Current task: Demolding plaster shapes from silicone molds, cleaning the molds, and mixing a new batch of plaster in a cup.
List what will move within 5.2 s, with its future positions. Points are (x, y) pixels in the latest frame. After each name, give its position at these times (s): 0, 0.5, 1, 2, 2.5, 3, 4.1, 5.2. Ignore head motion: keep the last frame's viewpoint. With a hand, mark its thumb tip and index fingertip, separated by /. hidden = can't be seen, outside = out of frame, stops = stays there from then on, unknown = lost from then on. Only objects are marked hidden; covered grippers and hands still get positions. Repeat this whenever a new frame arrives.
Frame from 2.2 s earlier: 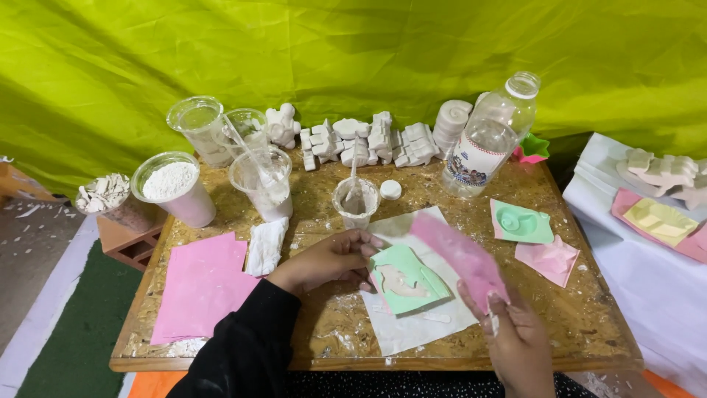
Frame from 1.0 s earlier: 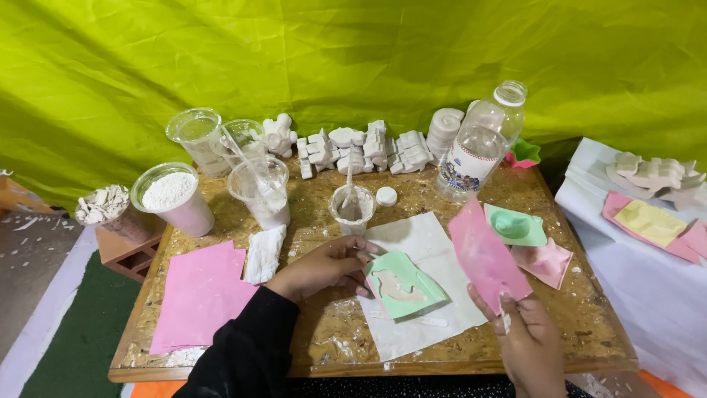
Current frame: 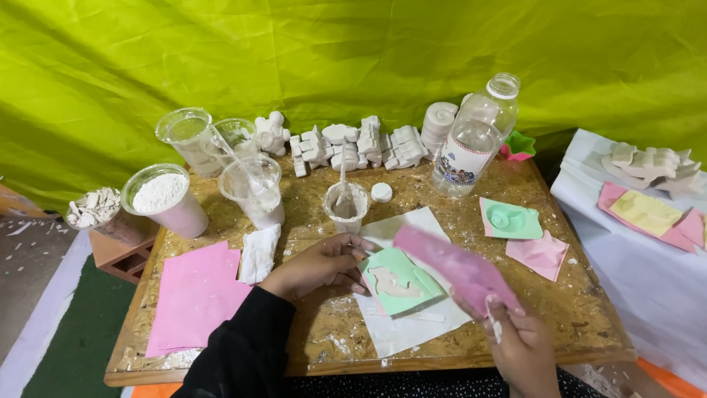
pink paper sheet with plaster smudges: (458, 270) (455, 258) (489, 244) (449, 253) (447, 254) (441, 257) (424, 302) (423, 301)
green silicone mold filled with plaster: (399, 281) (401, 283) (402, 283) (396, 286) (394, 290) (397, 292) (398, 273) (395, 261)
left hand: (360, 259)/(375, 252) (365, 265)/(377, 253) (366, 266)/(379, 251) (367, 276)/(378, 256) (363, 278)/(377, 253) (363, 279)/(380, 252) (368, 272)/(381, 268) (370, 273)/(379, 262)
right hand: (491, 307)/(487, 273) (480, 306)/(491, 358) (501, 291)/(504, 250) (474, 296)/(466, 276) (449, 300)/(444, 271) (454, 304)/(443, 270) (485, 320)/(479, 296) (469, 317)/(456, 306)

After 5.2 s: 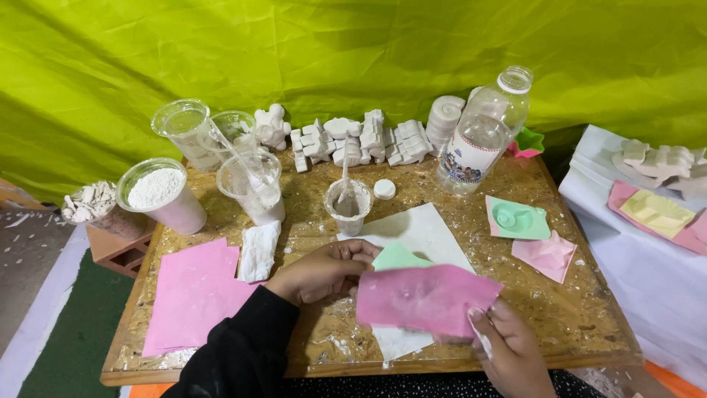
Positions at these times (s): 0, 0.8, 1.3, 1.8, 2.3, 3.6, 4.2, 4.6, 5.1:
pink paper sheet with plaster smudges: (425, 300) (411, 285) (405, 291) (414, 283) (566, 239) hidden hidden hidden hidden
green silicone mold filled with plaster: (398, 259) hidden hidden (409, 243) hidden hidden hidden hidden hidden
left hand: (371, 272)/(381, 260) (375, 271)/(389, 253) (377, 274)/(388, 265) (381, 272)/(394, 260) (369, 238)/(394, 248) (352, 237)/(374, 246) (385, 271)/(401, 270) (347, 234)/(357, 242) (373, 235)/(339, 189)
right hand: (473, 318)/(459, 306) (428, 323)/(431, 279) (424, 308)/(405, 295) (434, 296)/(418, 289) (586, 274)/(586, 242) unknown

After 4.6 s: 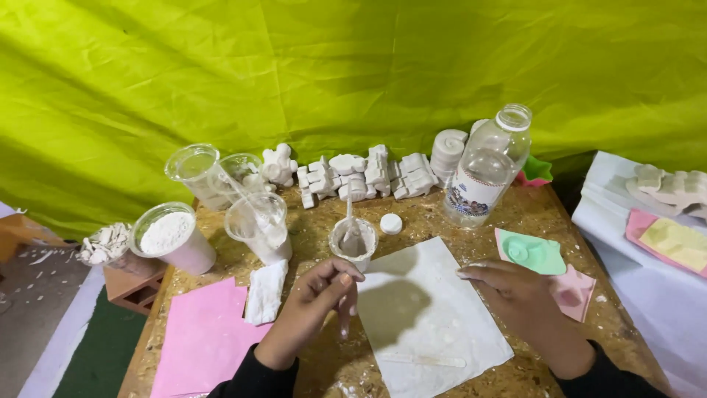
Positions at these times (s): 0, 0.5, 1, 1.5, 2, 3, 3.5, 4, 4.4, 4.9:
small plaster-coated mixing cup: (353, 243) (353, 243) (387, 269) (407, 279) (401, 276) (394, 262) (383, 261) (391, 263) stops
plaster-coated mixing spoon: (350, 220) (350, 220) (376, 250) (398, 257) (418, 258) (434, 246) (428, 248) (425, 248) (401, 265) (401, 271)
left hand: (352, 279)/(362, 286) (380, 276)/(344, 229) (402, 271)/(395, 250) (423, 296)/(414, 254) (414, 293)/(407, 246) (416, 292)/(392, 228) (391, 291)/(366, 213) (401, 292)/(385, 232) (221, 237)/(135, 228) (198, 235)/(125, 229)
right hand: (477, 281)/(465, 275) (415, 263)/(408, 260) (442, 259)/(429, 243) (415, 282)/(424, 237) (418, 283)/(425, 269) (456, 248)/(483, 236) (449, 257)/(468, 235) (443, 258)/(461, 238) (415, 266)/(422, 241) (422, 267)/(439, 225)

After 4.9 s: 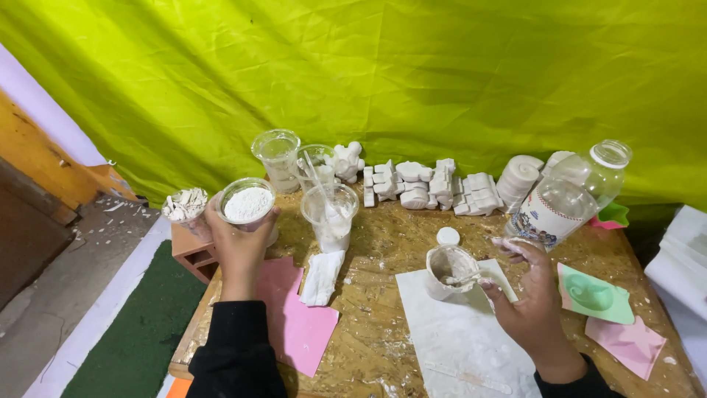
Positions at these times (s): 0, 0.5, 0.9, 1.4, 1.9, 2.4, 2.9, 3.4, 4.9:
clear cup partly filled with plaster powder: (330, 217) (331, 217) (332, 219) (391, 234) (418, 266) (423, 272) (399, 254) (402, 248) (397, 243)
clear plastic powder spoon: (320, 191) (320, 191) (325, 190) (382, 212) (417, 232) (432, 250) (423, 249) (426, 236) (474, 242)
left hand: (277, 211)/(216, 194) (362, 246)/(292, 203) (353, 235)/(322, 195) (412, 258)/(383, 206) (425, 284)/(407, 232) (429, 291)/(414, 237) (418, 270)/(381, 224) (405, 264)/(382, 218) (412, 268)/(377, 213)
right hand: (485, 282)/(510, 244) (487, 285)/(517, 248) (505, 287)/(535, 249) (564, 282)/(595, 267) (429, 223)/(427, 182) (439, 255)/(430, 247) (420, 254)/(426, 246) (419, 240)/(428, 243) (511, 235)/(503, 234)

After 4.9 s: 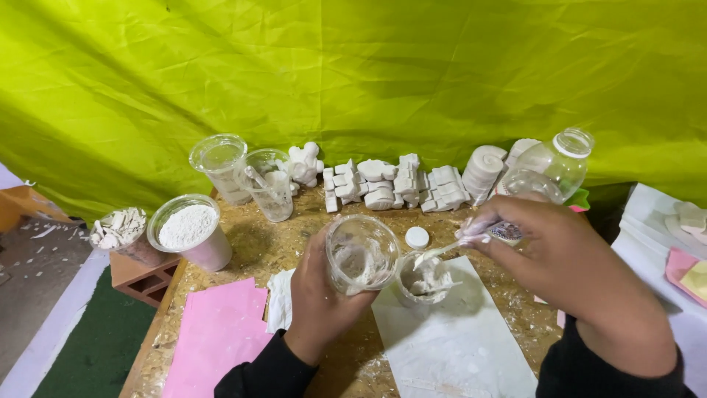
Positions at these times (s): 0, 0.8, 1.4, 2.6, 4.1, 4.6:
clear cup partly filled with plaster powder: (361, 256) (373, 268) (375, 269) (372, 267) (361, 261) (351, 248)
clear plastic powder spoon: (444, 250) (394, 267) (410, 237) (410, 245) (431, 224) (444, 254)
left hand: (380, 282)/(336, 225) (388, 288)/(350, 236) (394, 298)/(358, 232) (391, 292)/(355, 231) (380, 289)/(336, 229) (367, 275)/(328, 219)
right hand: (482, 240)/(474, 238) (396, 272)/(385, 262) (436, 200)/(454, 170) (452, 244)/(438, 229) (473, 195)/(474, 171) (474, 251)/(451, 230)

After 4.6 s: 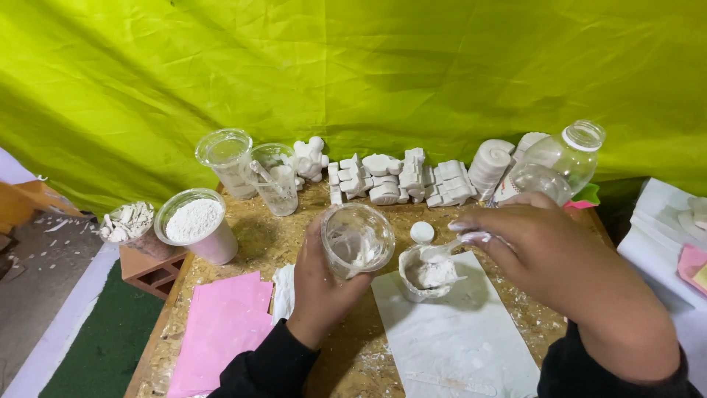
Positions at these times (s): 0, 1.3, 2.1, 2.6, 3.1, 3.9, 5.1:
small plaster-coated mixing cup: (425, 274) (425, 274) (422, 278) (420, 277) (418, 274) (415, 274) (414, 283)
clear cup partly filled with plaster powder: (357, 241) (289, 224) stops
clear plastic powder spoon: (451, 248) (308, 203) stops
clear labeled water bottle: (549, 174) (545, 185) (511, 200) (499, 212) (499, 211) (491, 215) (525, 190)
left hand: (372, 268)/(333, 212) (340, 240)/(262, 239) (434, 310)/(407, 240) (431, 308)/(419, 258) (425, 303)/(413, 249) (425, 301)/(412, 247) (429, 312)/(409, 259)
right hand: (482, 244)/(458, 223) (504, 195)/(588, 172) (473, 221)/(533, 180) (479, 233)/(523, 203) (482, 238)/(509, 211) (484, 234)/(496, 213) (490, 205)/(569, 168)

